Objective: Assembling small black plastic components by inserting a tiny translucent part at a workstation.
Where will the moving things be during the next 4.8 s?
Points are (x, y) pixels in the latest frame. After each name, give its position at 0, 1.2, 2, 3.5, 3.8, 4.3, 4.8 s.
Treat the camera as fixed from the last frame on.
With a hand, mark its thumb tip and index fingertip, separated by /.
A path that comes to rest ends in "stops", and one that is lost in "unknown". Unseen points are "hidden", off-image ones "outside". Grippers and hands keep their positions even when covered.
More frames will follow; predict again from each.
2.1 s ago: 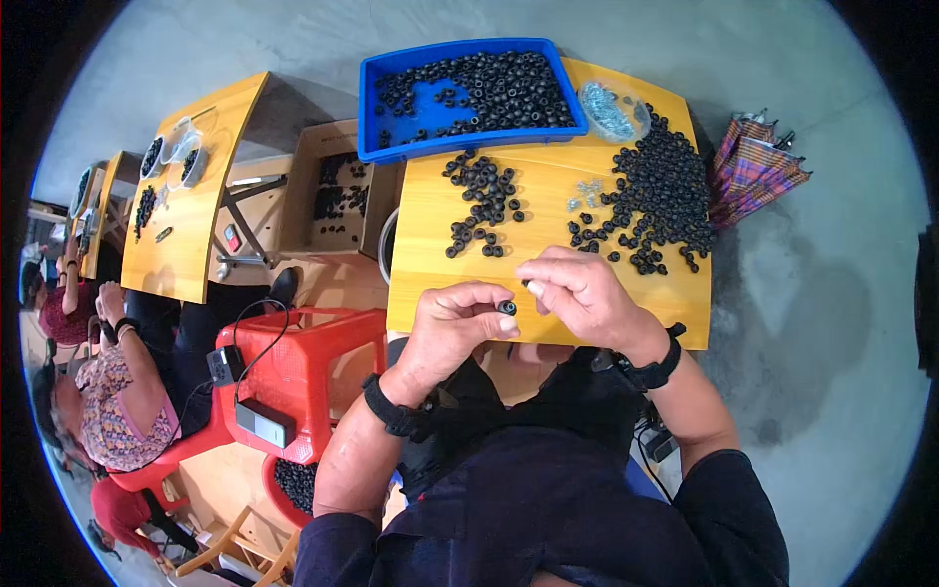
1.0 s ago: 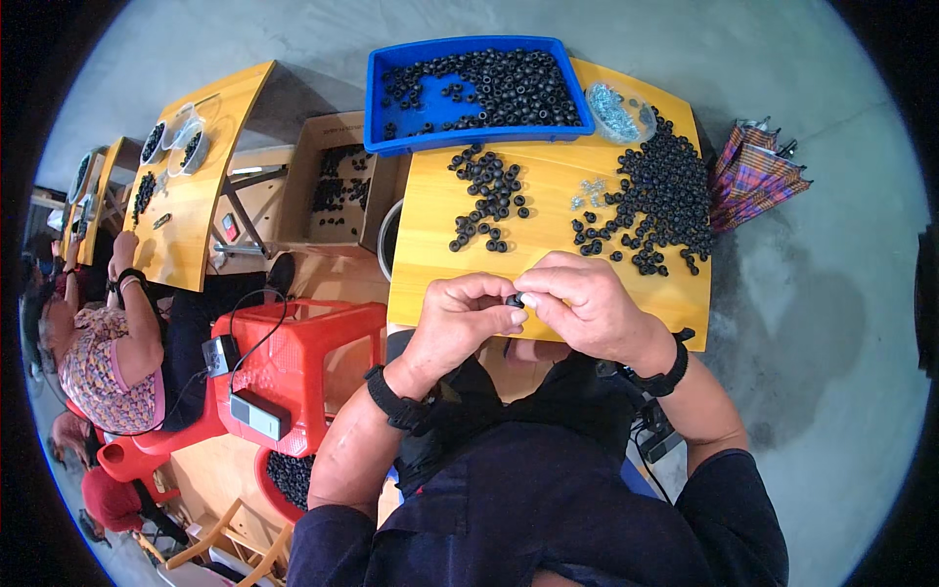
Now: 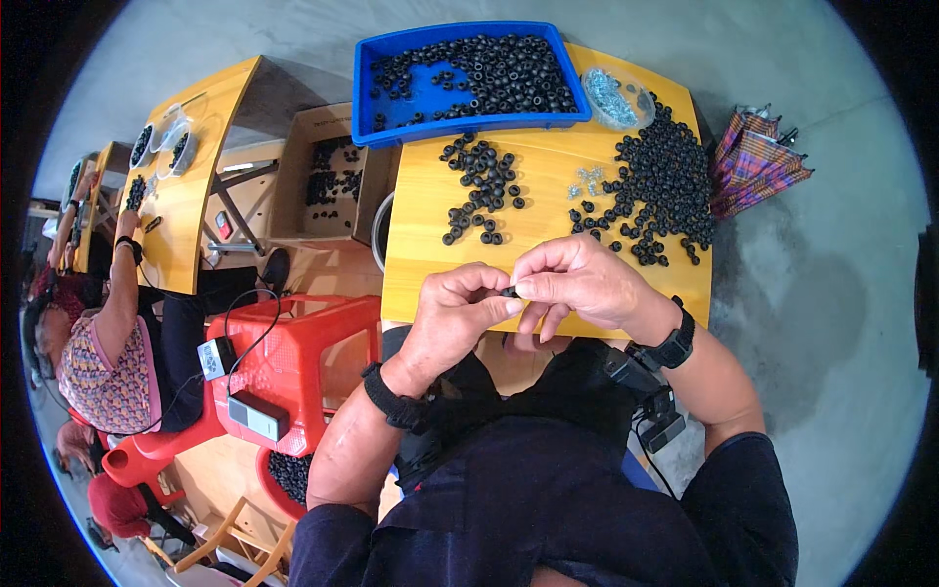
left hand: (515, 304)/(515, 289) (530, 304)/(537, 301) (526, 337)/(530, 330) (451, 260)/(446, 254) (456, 264)/(457, 259) (450, 268)/(451, 264) (463, 277)/(464, 274)
right hand: (523, 281)/(515, 291) (532, 281)/(532, 323) (521, 306)/(524, 342) (559, 239)/(570, 245) (554, 222)/(564, 229) (529, 210)/(536, 205) (589, 172)/(589, 177)

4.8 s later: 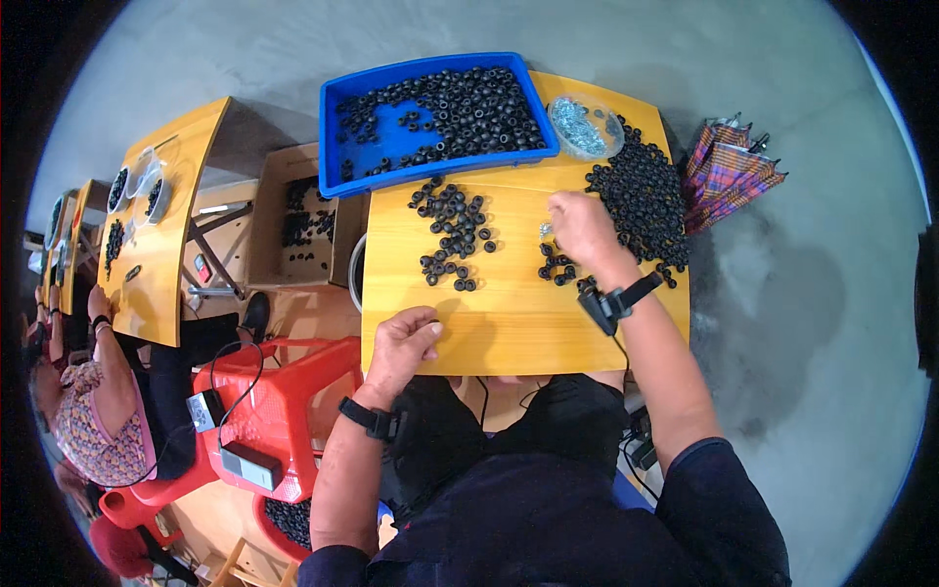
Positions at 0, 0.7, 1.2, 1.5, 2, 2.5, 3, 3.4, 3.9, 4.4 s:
black plastic shell: hidden hidden hidden hidden hidden (440, 314) (475, 345) (486, 364) (491, 392) hidden
tiny translucent insert: hidden hidden hidden hidden hidden (501, 204) (496, 337) (494, 369) (495, 400) (494, 404)
left hand: (438, 325)/(439, 321) (441, 318)/(440, 317) (441, 316)/(440, 313) (441, 317)/(440, 312) (444, 318)/(441, 314) (434, 317)/(438, 311) (469, 356)/(476, 338) (488, 377)/(492, 358) (494, 404)/(497, 391) unknown
right hand: (557, 208)/(558, 213) (539, 222)/(537, 220) (523, 235)/(524, 236) (515, 205)/(514, 203) (488, 192)/(483, 191) (503, 207)/(506, 205) (506, 344)/(497, 334) (507, 367)/(504, 361) (511, 397)/(504, 396) (507, 409)/(502, 403)

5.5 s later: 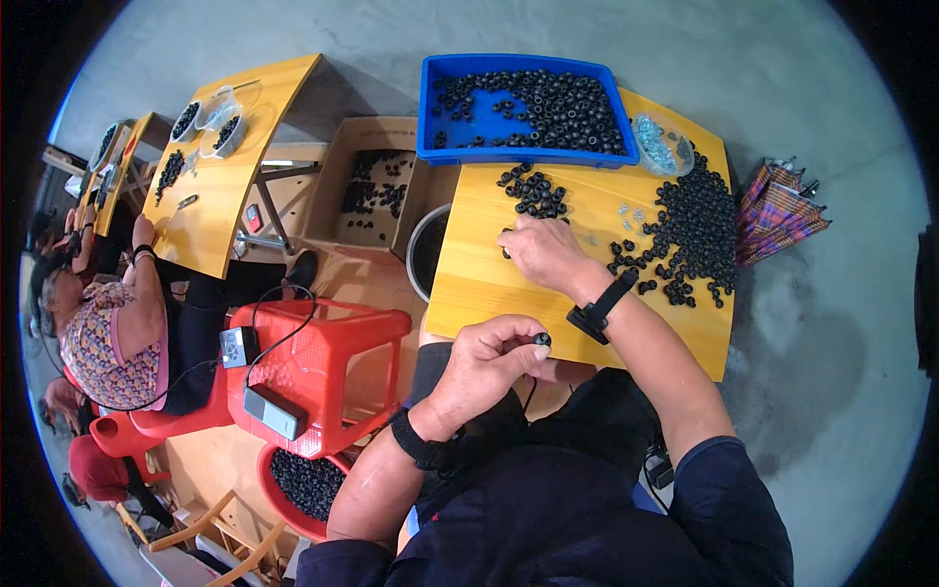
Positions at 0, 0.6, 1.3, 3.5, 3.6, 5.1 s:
black plastic shell: (541, 340) (533, 332) (525, 322) (528, 345) (527, 347) (562, 382)
tiny translucent insert: (543, 338) (535, 331) (525, 321) hidden hidden hidden
black plastic cap: hidden hidden (536, 317) (531, 343) (530, 346) hidden
left hand: (543, 349)/(548, 336) (534, 341)/(537, 330) (526, 334)/(530, 318) (532, 358)/(534, 349) (532, 359)/(534, 351) (576, 400)/(576, 385)
right hand: (517, 246)/(515, 251) (520, 250)/(516, 253) (548, 316)/(537, 308) (542, 340)/(534, 343) (541, 342)/(533, 345) (570, 383)/(560, 414)

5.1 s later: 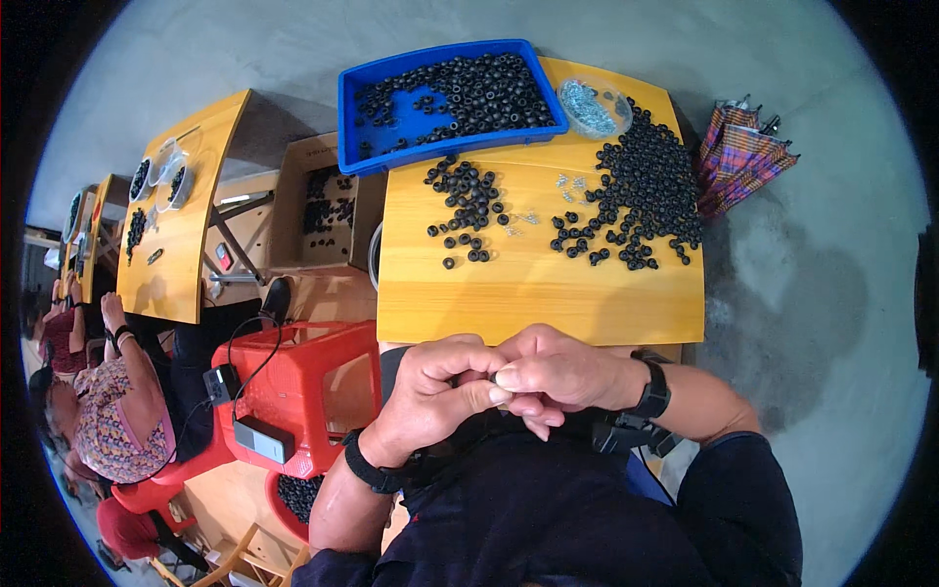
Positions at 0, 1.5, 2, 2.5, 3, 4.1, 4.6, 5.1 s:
black plastic shell: (433, 230) (432, 229) (421, 240) (422, 263) (423, 266) (470, 300) (471, 326) (453, 310)
tiny translucent insert: hidden hidden hidden hidden hidden (475, 298) (473, 325) (461, 309)
left hand: (510, 394)/(508, 378) (431, 240)/(429, 218) (426, 245)/(421, 238) (426, 269)/(423, 265) (427, 273)/(426, 267) (480, 313)/(482, 292) (481, 335)/(486, 319) (461, 320)/(465, 303)
right hand: (499, 378)/(499, 409) (555, 262)/(563, 264) (562, 214)/(567, 220) (518, 198)/(508, 198) (507, 202)/(504, 200) (490, 302)/(483, 296) (494, 334)/(483, 327) (464, 229)/(463, 223)

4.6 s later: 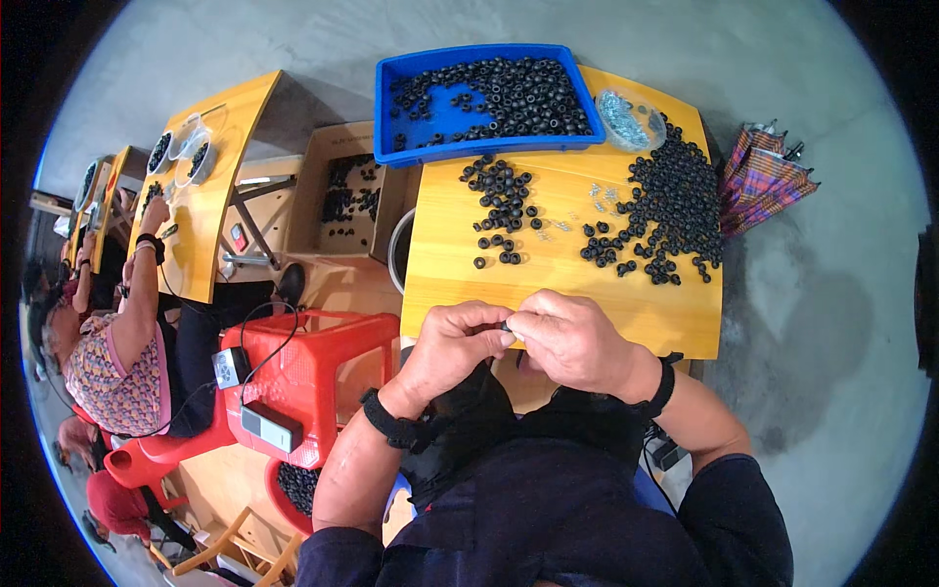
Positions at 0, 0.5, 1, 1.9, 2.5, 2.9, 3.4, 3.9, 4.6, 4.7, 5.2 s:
black plastic shell: (505, 327) (493, 310) (479, 300) (478, 297) (515, 308) (513, 312) (511, 312) (518, 304) (565, 365) (565, 367) (571, 380)
tiny translucent insert: (506, 326) (493, 309) (480, 298) (478, 296) (515, 306) hidden hidden hidden hidden hidden hidden
black plastic cap: hidden hidden hidden (480, 238) (527, 299) (521, 308) (517, 311) (521, 302) (568, 363) (568, 366) (573, 379)
left hand: (510, 337)/(516, 321) (492, 321)/(498, 303) (479, 313)/(486, 292) (477, 309)/(482, 287) (513, 321)/(519, 299) (514, 326)/(523, 304) (515, 326)/(524, 302) (520, 318)/(523, 302) (569, 374)/(572, 368) (570, 375)/(571, 370) (582, 396)/(587, 387)
right hand: (526, 337)/(516, 329) (499, 229)/(498, 224) (480, 227)/(487, 230) (488, 245)/(488, 237) (544, 301)/(533, 293) (538, 309)/(529, 303) (531, 312)/(520, 308) (529, 293)/(523, 300) (582, 363)/(570, 362) (581, 369)/(571, 367) (584, 370)/(572, 375)

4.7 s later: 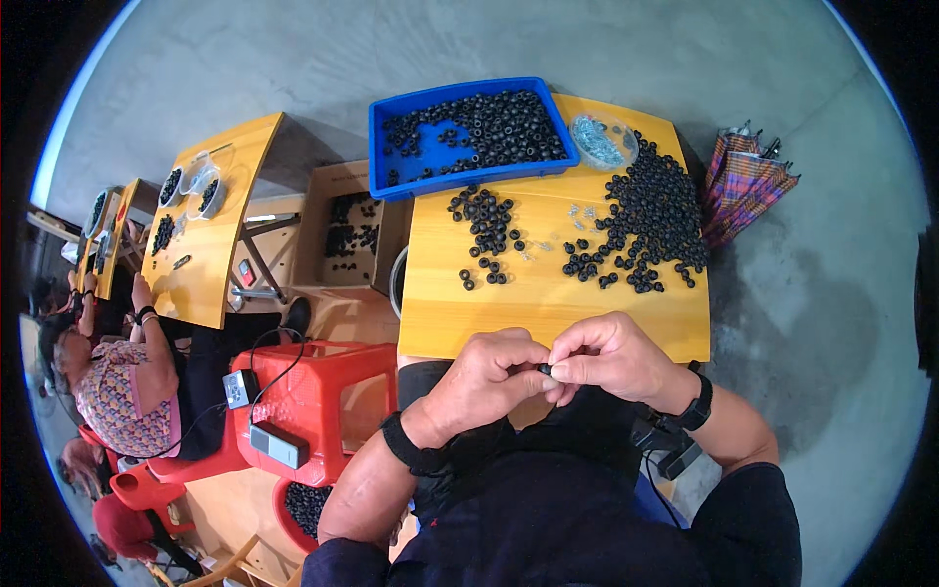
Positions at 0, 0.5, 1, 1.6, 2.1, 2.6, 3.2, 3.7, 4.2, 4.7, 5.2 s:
black plastic shell: (544, 368) (551, 379) (552, 388) hidden hidden (546, 314) hidden hidden hidden hidden hidden
black plastic cap: (547, 367) (552, 378) hidden hidden hidden (547, 314) hidden hidden hidden hidden hidden
black plastic shell: hidden hidden hidden hidden hidden hidden hidden (486, 268) (488, 269) (460, 265) (478, 290)
left hand: (550, 376)/(552, 372) (562, 394)/(566, 385) (561, 406)/(566, 398) (554, 389)/(560, 382) (554, 398)/(560, 383) (490, 318)/(485, 299) (473, 268)/(470, 260) (483, 277)/(482, 265) (489, 279)/(486, 263) (464, 271)/(464, 261) (477, 294)/(479, 287)
right hand: (559, 368)/(550, 368) (561, 368)/(552, 375) (560, 384)/(556, 412) (545, 370)/(537, 396) (551, 376)/(561, 405) (542, 324)/(554, 324) (552, 266)/(560, 269) (548, 244)/(554, 249) (559, 244)/(558, 241) (547, 248)/(552, 251) (542, 259)/(544, 259)

